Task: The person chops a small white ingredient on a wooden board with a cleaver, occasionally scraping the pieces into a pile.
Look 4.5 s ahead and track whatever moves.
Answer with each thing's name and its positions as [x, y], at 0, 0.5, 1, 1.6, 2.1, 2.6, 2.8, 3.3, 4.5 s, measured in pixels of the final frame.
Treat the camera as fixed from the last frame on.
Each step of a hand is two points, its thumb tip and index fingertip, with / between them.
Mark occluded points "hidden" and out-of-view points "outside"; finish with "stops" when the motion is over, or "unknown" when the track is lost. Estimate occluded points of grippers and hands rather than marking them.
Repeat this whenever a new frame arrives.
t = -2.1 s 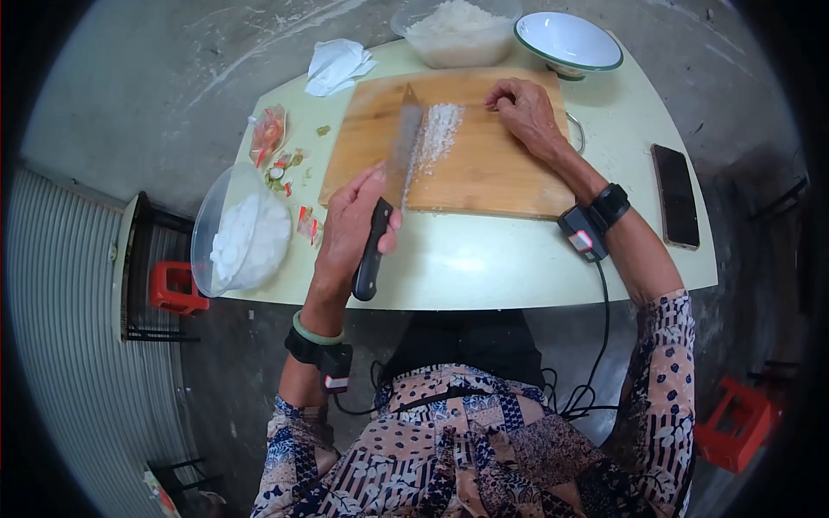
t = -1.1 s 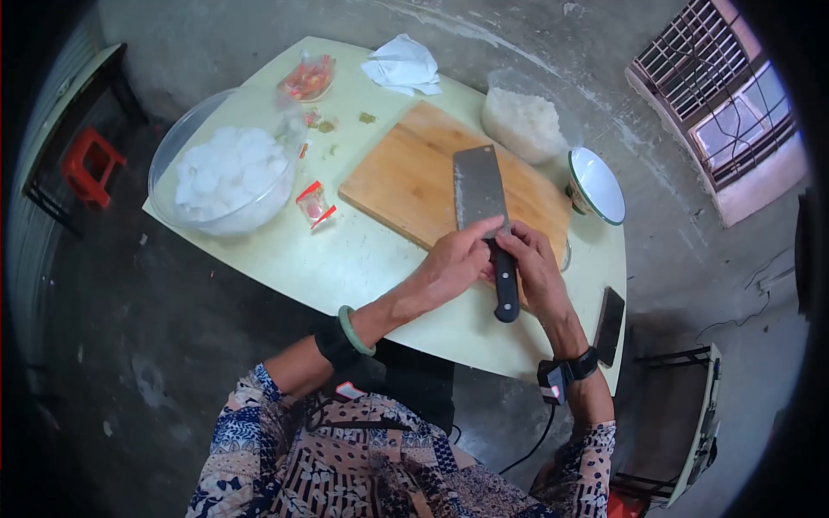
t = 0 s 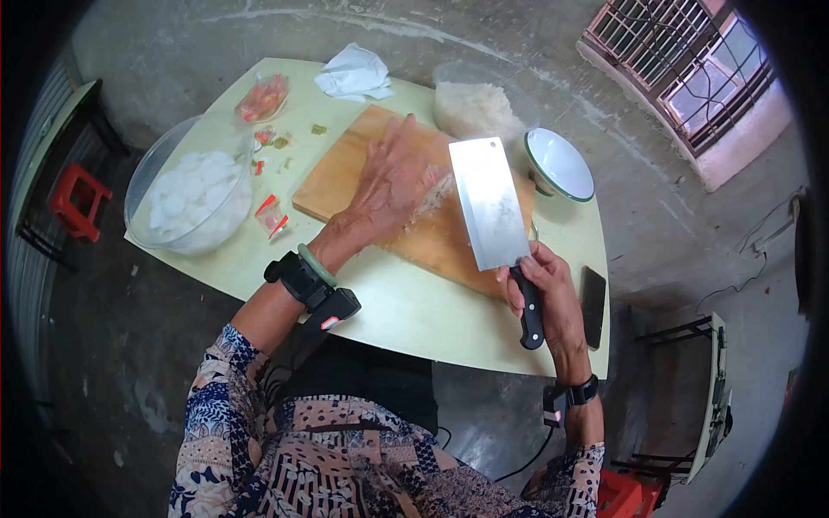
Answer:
steel cleaver with black handle: [497, 227] [481, 183] [485, 106] [476, 178] [457, 179] [433, 210] [414, 224] [402, 228] [501, 207]
left hand: [441, 178]/[445, 140] [377, 99]/[447, 120] [429, 133]/[463, 166] [401, 132]/[408, 135] [367, 121]/[383, 122] [334, 103]/[353, 102] [330, 100]/[351, 101] [349, 102]/[359, 99] [401, 168]/[414, 156]
right hand: [526, 256]/[513, 257] [507, 219]/[496, 217] [503, 141]/[492, 132] [501, 212]/[500, 196] [491, 214]/[487, 193] [478, 250]/[470, 250] [456, 258]/[450, 260] [447, 266]/[442, 259] [525, 246]/[523, 222]

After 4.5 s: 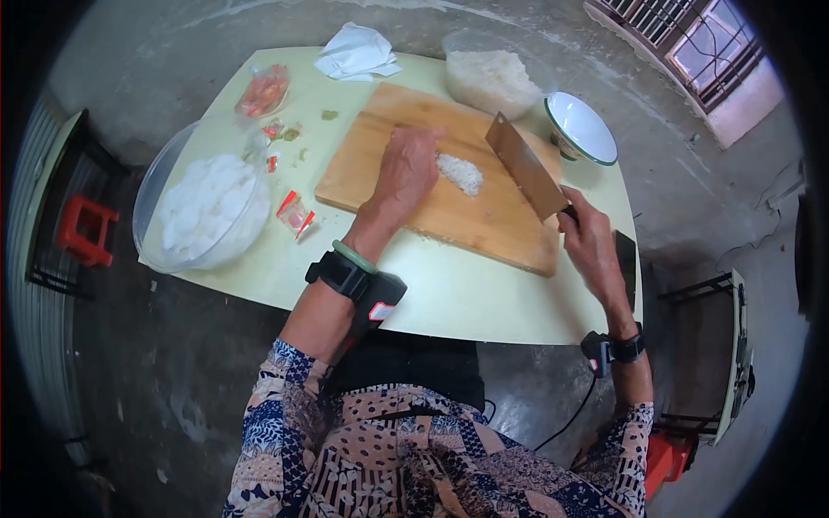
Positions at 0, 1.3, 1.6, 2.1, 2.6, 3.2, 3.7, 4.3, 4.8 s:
steel cleaver with black handle: [535, 177] [502, 157] [509, 163] [530, 158] [496, 158] [485, 153] [482, 142] [472, 151] [463, 155]
small pile of chopped white pieces: [460, 174] [460, 174] [465, 175] [475, 175] [488, 171] [475, 146] stops
left hand: [428, 146]/[439, 132] [434, 118]/[437, 104] [444, 131]/[453, 116] [461, 146]/[466, 141] [464, 178]/[463, 160] [454, 155]/[458, 145] [422, 120]/[437, 107] [407, 105]/[410, 89] [401, 94]/[402, 85]
right hand: [563, 215]/[558, 191] [527, 201]/[520, 152] [528, 196]/[518, 167] [551, 192]/[546, 161] [540, 217]/[530, 168] [527, 204]/[515, 150] [521, 200]/[509, 143] [520, 206]/[505, 150] [509, 207]/[496, 151]

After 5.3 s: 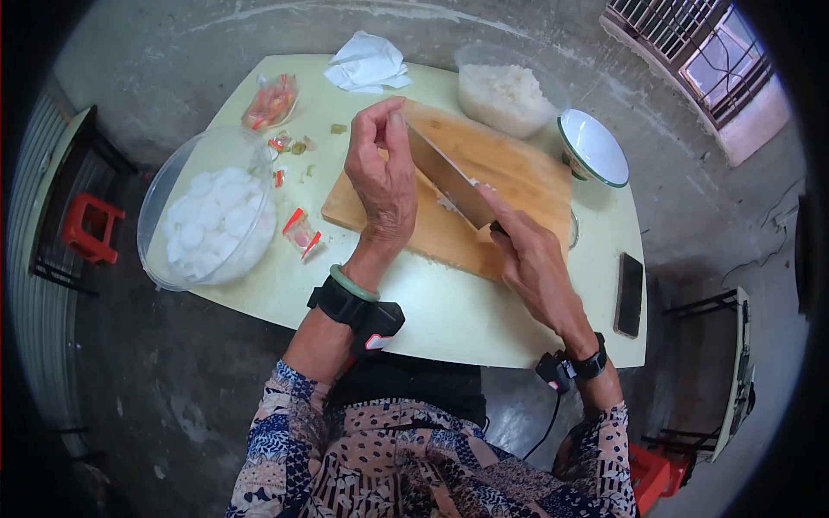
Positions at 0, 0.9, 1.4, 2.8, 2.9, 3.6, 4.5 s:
steel cleaver with black handle: [457, 186] [453, 191] [458, 186] [510, 184] [531, 195] [492, 174] [482, 167]
left hand: [396, 116]/[397, 105] [380, 113]/[384, 99] [383, 114]/[387, 100] [452, 171]/[445, 166] [458, 180]/[451, 170] [456, 185]/[456, 171] [457, 202]/[449, 185]
right hand: [502, 239]/[487, 184] [499, 247]/[481, 189] [507, 241]/[489, 188] [543, 242]/[536, 192] [559, 252]/[559, 200] [522, 232]/[519, 178] [523, 217]/[515, 171]

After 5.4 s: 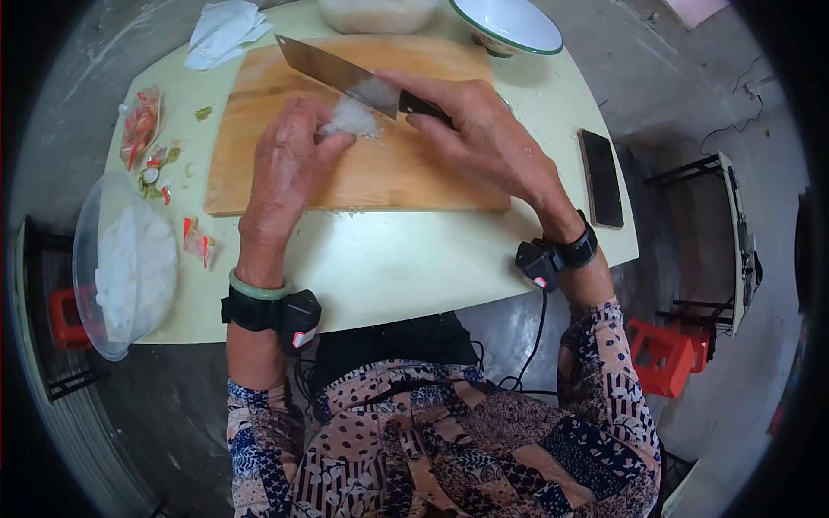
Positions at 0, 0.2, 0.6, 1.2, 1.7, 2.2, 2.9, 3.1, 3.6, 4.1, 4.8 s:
steel cleaver with black handle: [352, 82] [353, 83] [364, 79] [349, 91] [349, 86] [341, 87] [345, 95] [358, 105] [351, 116] [377, 102] [361, 111]
left hand: [344, 138]/[324, 123] [341, 135]/[321, 122] [338, 133]/[318, 124] [324, 123]/[314, 120] [335, 137]/[321, 126] [335, 134]/[322, 127] [316, 134]/[307, 134] [317, 147]/[312, 133] [322, 152]/[305, 142] [322, 153]/[298, 130] [316, 150]/[302, 145]
right hand: [421, 118]/[387, 75] [421, 119]/[386, 73] [431, 124]/[399, 75] [426, 126]/[388, 76] [428, 138]/[392, 86] [424, 136]/[390, 79] [423, 149]/[392, 93] [433, 166]/[405, 106] [435, 183]/[402, 122] [454, 165]/[427, 107] [438, 176]/[413, 121]

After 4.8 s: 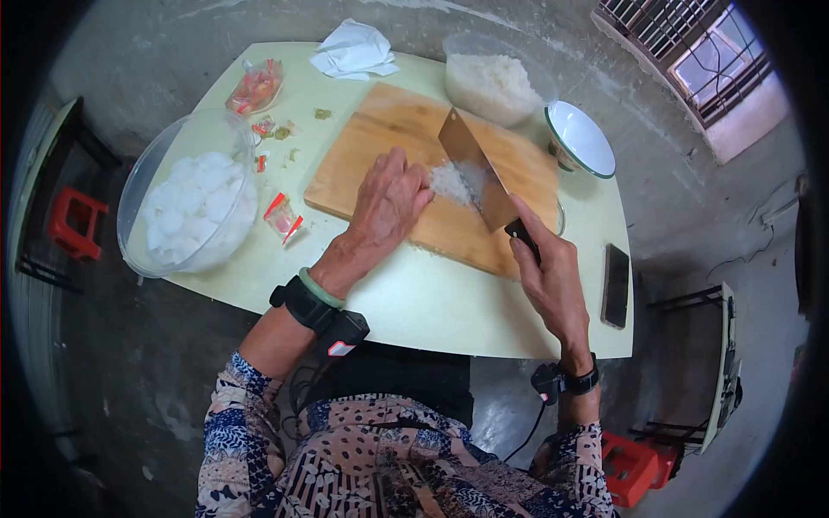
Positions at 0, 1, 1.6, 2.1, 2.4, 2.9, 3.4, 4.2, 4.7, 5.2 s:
steel cleaver with black handle: [482, 180] [448, 191] [483, 169] [477, 174] [474, 186] [504, 162] [486, 164] [485, 162] [476, 173] [466, 181]
left hand: [424, 193]/[418, 184] [401, 149]/[393, 147] [405, 164]/[398, 161] [404, 166]/[398, 163] [408, 172]/[402, 167] [410, 175]/[404, 170] [410, 174]/[403, 169] [405, 168]/[400, 161] stops
right hand: [519, 247]/[515, 201] [495, 258]/[488, 208] [522, 241]/[522, 193] [515, 246]/[512, 195] [517, 260]/[515, 207] [543, 244]/[547, 195] [529, 238]/[528, 193] [530, 243]/[529, 197] [524, 251]/[518, 205] [517, 262]/[510, 213]

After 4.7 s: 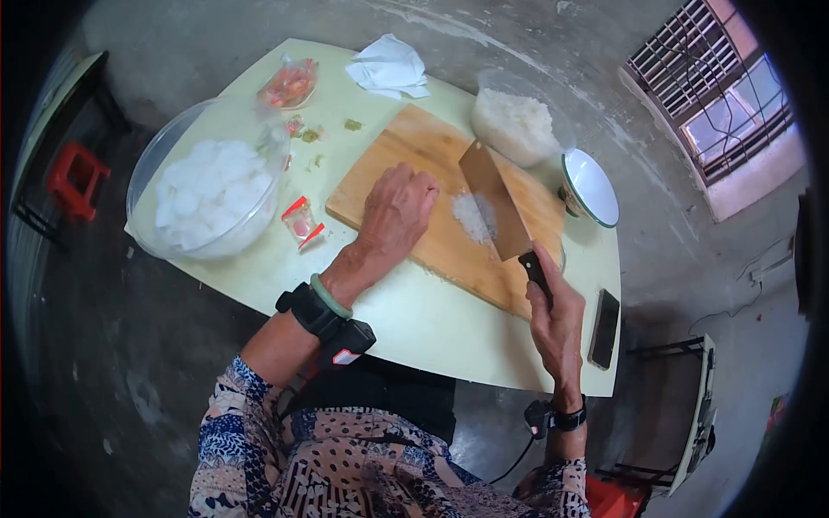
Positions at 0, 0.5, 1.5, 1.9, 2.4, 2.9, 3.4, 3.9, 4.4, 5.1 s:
steel cleaver with black handle: [499, 210] [489, 216] [498, 220] [508, 225] [497, 229] [510, 228] [508, 220] [498, 216] [490, 217] [491, 227]
left hand: [427, 195]/[423, 188] [428, 194]/[422, 188] [428, 194]/[424, 189] [427, 193]/[422, 187] [430, 193]/[423, 188] [432, 195]/[425, 191] [429, 196]/[423, 191] [428, 198]/[424, 192] [427, 194]/[424, 186] [415, 180]/[422, 160]
right hand: [532, 288]/[533, 246] [524, 298]/[526, 252] [533, 302]/[537, 258] [539, 302]/[543, 260] [534, 305]/[537, 265] [546, 302]/[553, 262] [542, 295]/[544, 254] [534, 295]/[539, 252] [529, 300]/[535, 255] [526, 308]/[528, 266]

